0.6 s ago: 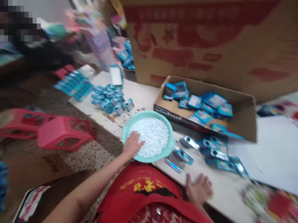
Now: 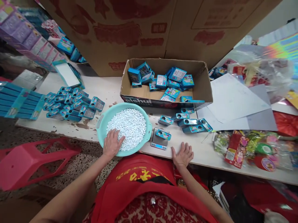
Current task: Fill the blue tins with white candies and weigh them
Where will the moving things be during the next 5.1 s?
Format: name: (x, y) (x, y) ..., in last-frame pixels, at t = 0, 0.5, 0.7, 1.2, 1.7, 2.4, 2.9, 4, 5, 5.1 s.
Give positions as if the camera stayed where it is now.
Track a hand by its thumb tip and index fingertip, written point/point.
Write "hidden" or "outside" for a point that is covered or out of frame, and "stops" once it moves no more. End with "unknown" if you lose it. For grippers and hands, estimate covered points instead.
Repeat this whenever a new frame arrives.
blue candy tin: (162, 134) (162, 134) (162, 134) (158, 123) (90, 117) stops
blue candy tin: (166, 120) (166, 120) (166, 120) (166, 120) (166, 120) (166, 126) (164, 133) (164, 133) (144, 130) (143, 131)
left hand: (123, 136)/(119, 130) (124, 136)/(120, 130) (136, 132)/(134, 124) (157, 128)/(155, 116) (91, 119)/(83, 116) (102, 125)/(94, 119) (135, 127)/(132, 121) (125, 118)/(126, 119) (129, 109)/(131, 120) (128, 108)/(130, 119)
right hand: (173, 146)/(183, 142) (174, 146)/(183, 142) (174, 146)/(183, 142) (173, 148)/(182, 140) (176, 144)/(182, 140) (166, 128)/(168, 124) (179, 141)/(182, 135) (173, 146)/(176, 142) (143, 135)/(146, 129) (143, 134)/(145, 128)

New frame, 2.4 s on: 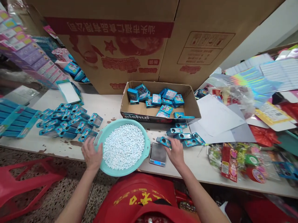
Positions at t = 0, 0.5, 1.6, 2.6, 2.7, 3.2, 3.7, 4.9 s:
blue candy tin: (164, 142) (163, 149) (163, 149) (144, 146) (143, 147) (166, 150) stops
blue candy tin: (191, 142) (191, 142) (191, 142) (191, 142) (191, 142) (191, 142) (191, 142) (187, 152)
left hand: (102, 142)/(95, 136) (135, 144)/(131, 137) (126, 135)/(126, 136) (133, 126)/(133, 136) (132, 126)/(133, 136) (133, 136)/(130, 132) (134, 141)/(132, 141) (133, 141)/(131, 142)
right hand: (165, 143)/(166, 139) (178, 156)/(179, 151) (172, 163)/(174, 158) (144, 151)/(146, 145) (144, 150)/(146, 144) (165, 153)/(168, 149) (179, 148)/(184, 144) (188, 157)/(190, 156)

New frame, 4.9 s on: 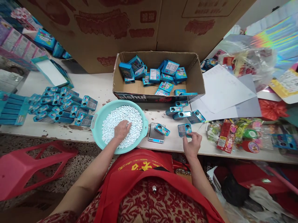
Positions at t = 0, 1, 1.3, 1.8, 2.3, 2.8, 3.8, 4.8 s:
blue candy tin: (162, 129) (155, 132) (95, 94) (85, 100) (87, 102) stops
blue candy tin: (185, 130) (183, 131) (183, 131) (169, 131) (161, 130) (161, 130) (157, 130) (141, 127)
left hand: (129, 123)/(128, 124) (150, 133)/(154, 124) (98, 98)/(91, 93) (101, 101)/(96, 95) (133, 124)/(131, 126) (116, 115)/(118, 120) (127, 110)/(130, 120) (129, 103)/(129, 116)
right hand: (185, 135)/(188, 133) (158, 133)/(160, 124) (178, 129)/(196, 126) (168, 133)/(172, 130) (179, 132)/(178, 127) (176, 133)/(173, 132) (155, 134)/(158, 128) (140, 129)/(142, 124)

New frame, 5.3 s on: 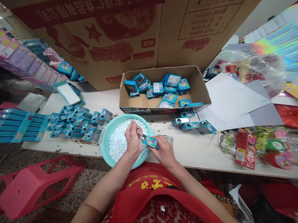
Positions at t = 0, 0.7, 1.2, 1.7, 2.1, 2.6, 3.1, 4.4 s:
blue candy tin: (150, 142) (169, 145) (168, 144) (168, 144) (171, 145) (155, 143) (153, 147) (169, 146)
blue candy tin: (190, 126) (190, 126) (188, 128) (188, 144) (188, 146) (191, 149) stops
left hand: (136, 120)/(138, 130) (139, 132)/(135, 130) (139, 133)/(135, 130) (145, 130)/(145, 129) (168, 147)/(172, 141) (137, 127)/(145, 131) unknown
right hand: (148, 145)/(150, 138) (171, 146)/(174, 140) (189, 130)/(189, 131) (187, 144)/(191, 141) (183, 149)/(190, 142) (153, 149)/(157, 141) (150, 152)/(155, 145) (187, 161)/(188, 160)

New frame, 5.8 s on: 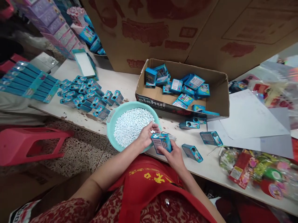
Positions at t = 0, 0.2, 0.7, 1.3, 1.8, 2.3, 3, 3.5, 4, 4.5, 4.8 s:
blue candy tin: (162, 142) (161, 141) (146, 116) (126, 96) (123, 98) stops
blue candy tin: (192, 153) (192, 153) (192, 153) (193, 150) (170, 140) (170, 140) (172, 140) (153, 135) (153, 134) (154, 131) (156, 131)
left hand: (153, 121)/(157, 126) (150, 120)/(153, 123) (145, 119)/(144, 111) (127, 97)/(124, 94) (147, 126)/(143, 128) (132, 112)/(133, 117) (144, 113)/(143, 122) (146, 112)/(146, 122) (147, 110)/(148, 121) (148, 110)/(148, 121) (149, 108)/(148, 120)
right hand: (159, 146)/(162, 143) (159, 145)/(162, 140) (172, 144)/(184, 134) (192, 151)/(195, 150) (185, 146)/(187, 141) (188, 145)/(185, 142) (170, 142)/(174, 137) (150, 137)/(153, 131) (150, 136)/(154, 131) (152, 134)/(155, 129) (153, 133)/(156, 129)

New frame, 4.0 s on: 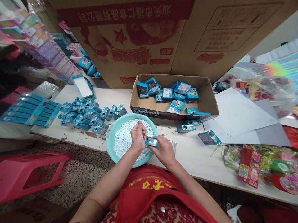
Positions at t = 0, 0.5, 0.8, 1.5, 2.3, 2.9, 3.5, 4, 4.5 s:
blue candy tin: (152, 142) (152, 139) (153, 139) (174, 148) (174, 148) (174, 148) (172, 146) (154, 142) (154, 141)
blue candy tin: (186, 128) (186, 128) (186, 128) (186, 128) (190, 143) (192, 150) (193, 153) stops
left hand: (141, 120)/(144, 130) (142, 119)/(144, 130) (142, 118)/(144, 129) (141, 129)/(139, 128) (144, 130)/(144, 130) (167, 137)/(168, 135) (152, 134)/(154, 135) (142, 128)/(146, 130) (141, 128)/(144, 129)
right hand: (149, 145)/(152, 139) (150, 142)/(152, 136) (151, 141)/(153, 137) (183, 141)/(186, 134) (190, 144)/(192, 145) (182, 153)/(191, 147) (170, 148)/(175, 144) (150, 145)/(155, 138) (151, 144)/(155, 137)

